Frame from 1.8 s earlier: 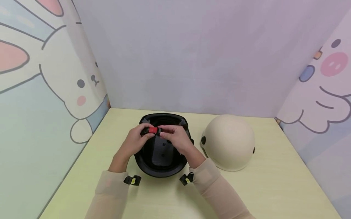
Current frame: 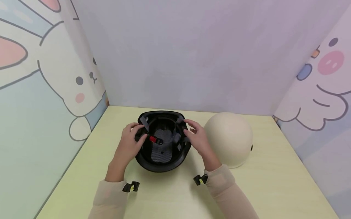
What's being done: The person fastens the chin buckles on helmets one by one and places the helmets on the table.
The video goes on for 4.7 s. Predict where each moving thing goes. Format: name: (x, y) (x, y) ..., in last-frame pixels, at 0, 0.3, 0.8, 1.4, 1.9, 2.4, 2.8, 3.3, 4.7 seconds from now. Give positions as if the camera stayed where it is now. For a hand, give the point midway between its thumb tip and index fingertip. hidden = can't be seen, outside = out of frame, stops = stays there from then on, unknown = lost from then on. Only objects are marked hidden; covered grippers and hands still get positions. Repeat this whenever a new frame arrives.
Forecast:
black helmet: (162, 141) (162, 140) (162, 141) (163, 138) (164, 136) stops
left hand: (144, 132) (139, 134) (139, 135) (140, 136) (143, 137) (146, 138) (147, 139) (147, 139) (156, 129)
right hand: (184, 126) (186, 128) (183, 133) (187, 130) (186, 125) (183, 121) (178, 119) (176, 118) (186, 121)

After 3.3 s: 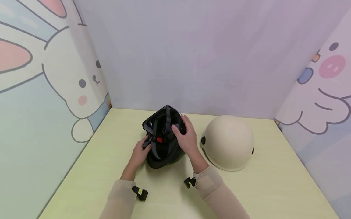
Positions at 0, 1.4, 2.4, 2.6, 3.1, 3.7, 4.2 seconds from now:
black helmet: (165, 137) (166, 137) (164, 136) (168, 136) (174, 135) (171, 133) (169, 133)
left hand: (148, 141) (157, 131) (176, 124) (171, 122) (156, 119) (147, 121) (145, 121)
right hand: (177, 120) (186, 123) (184, 121) (184, 119) (190, 117) stops

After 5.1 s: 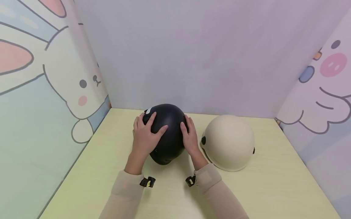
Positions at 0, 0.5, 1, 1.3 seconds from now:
black helmet: (165, 133) (161, 133) (158, 132) (155, 133)
left hand: (160, 120) (152, 121) (143, 123) (139, 125)
right hand: (183, 119) (179, 119) (171, 118) (164, 119)

